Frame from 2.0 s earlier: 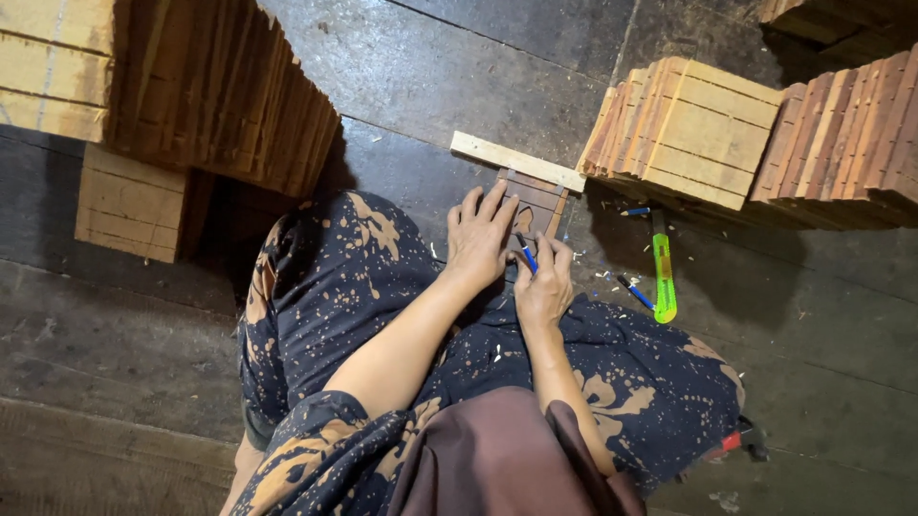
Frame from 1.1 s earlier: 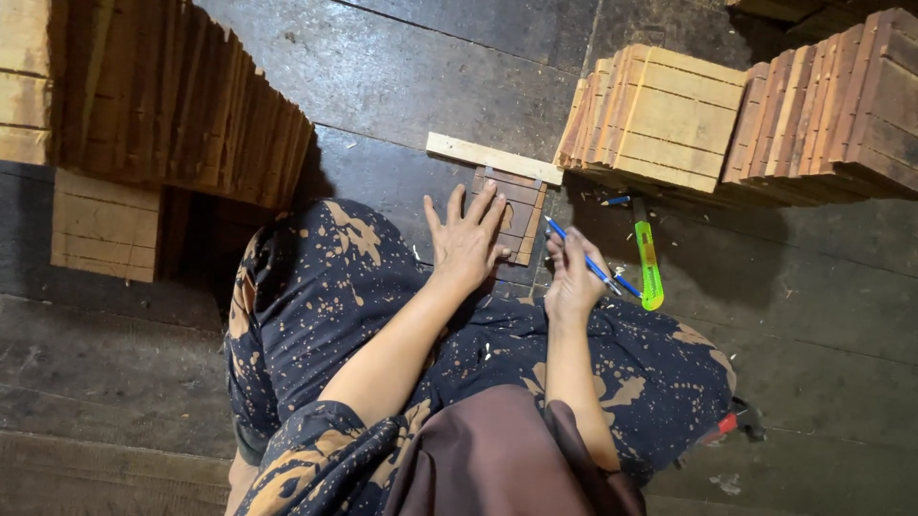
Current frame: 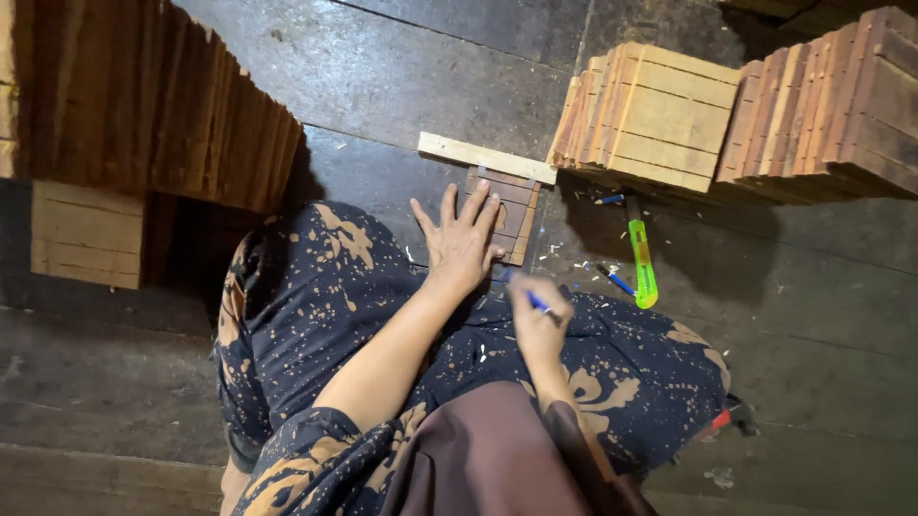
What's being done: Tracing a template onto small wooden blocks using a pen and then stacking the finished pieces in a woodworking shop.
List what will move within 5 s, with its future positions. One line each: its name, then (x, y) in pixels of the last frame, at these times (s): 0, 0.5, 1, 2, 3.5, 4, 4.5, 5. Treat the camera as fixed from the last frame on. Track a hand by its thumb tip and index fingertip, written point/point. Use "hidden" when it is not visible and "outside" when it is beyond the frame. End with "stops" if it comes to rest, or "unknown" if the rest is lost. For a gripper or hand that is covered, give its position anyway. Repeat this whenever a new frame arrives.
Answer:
blue pen: (538, 302) (557, 225) (525, 304) hidden (454, 310) (495, 301) (476, 300) (489, 293)
left hand: (498, 252)/(495, 201) (497, 252)/(494, 202) (496, 253)/(494, 203) (488, 185)/(494, 83) (489, 195)/(496, 79) (489, 224)/(452, 128) stops
right hand: (508, 283)/(508, 284) (541, 210)/(546, 202) (500, 293)/(502, 291) (483, 207)/(477, 209) (460, 299)/(453, 275) (487, 285)/(479, 274) (471, 292)/(458, 276) (485, 275)/(476, 265)

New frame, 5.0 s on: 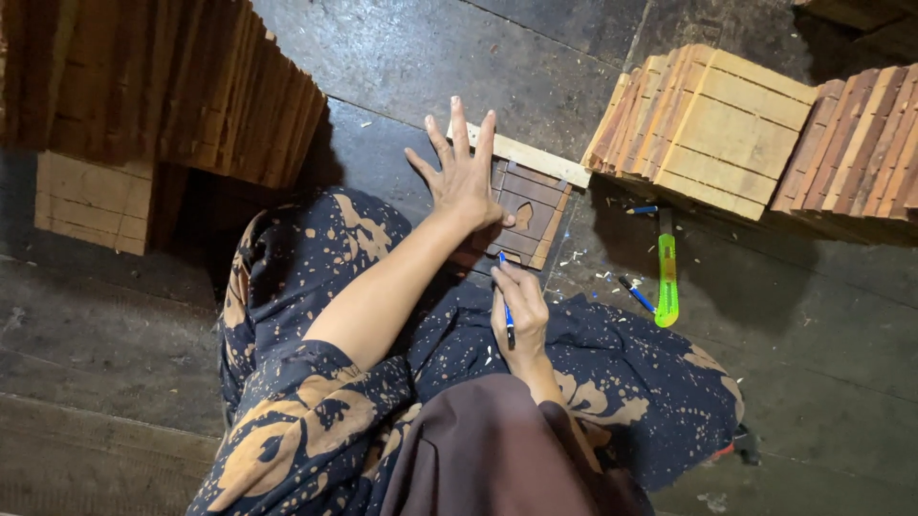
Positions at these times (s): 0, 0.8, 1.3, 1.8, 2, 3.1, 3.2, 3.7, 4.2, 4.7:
blue pen: (506, 301) (549, 289) (540, 247) (551, 246) (547, 248) (527, 258) (524, 258) (532, 226) (529, 229) (540, 214)
left hand: (514, 223)/(489, 112) (513, 225)/(490, 113) (511, 223)/(489, 119) (509, 226)/(489, 120) (507, 225)/(490, 119) (502, 221)/(491, 121) (502, 220)/(491, 120) (494, 215)/(493, 118) stops
right hand: (504, 281)/(496, 270) (533, 267)/(535, 260) (529, 224)/(526, 223) (532, 224)/(533, 224) (526, 228)/(526, 227) (523, 243)/(517, 230) (523, 241)/(516, 228) (514, 229)/(514, 230) stops

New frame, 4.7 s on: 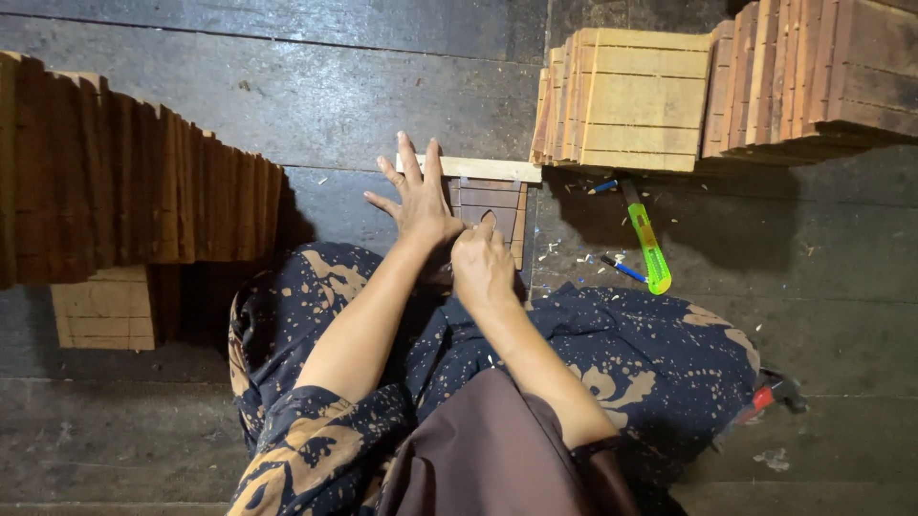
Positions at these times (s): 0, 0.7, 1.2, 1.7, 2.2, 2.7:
blue pen: (496, 219) (506, 196) (514, 208) (496, 184) (503, 161) (476, 242)
right hand: (477, 236)/(474, 246) (483, 216)/(486, 218) (488, 200)/(492, 192) (476, 188)/(476, 181) (507, 170)/(498, 171) (488, 253)/(481, 223)

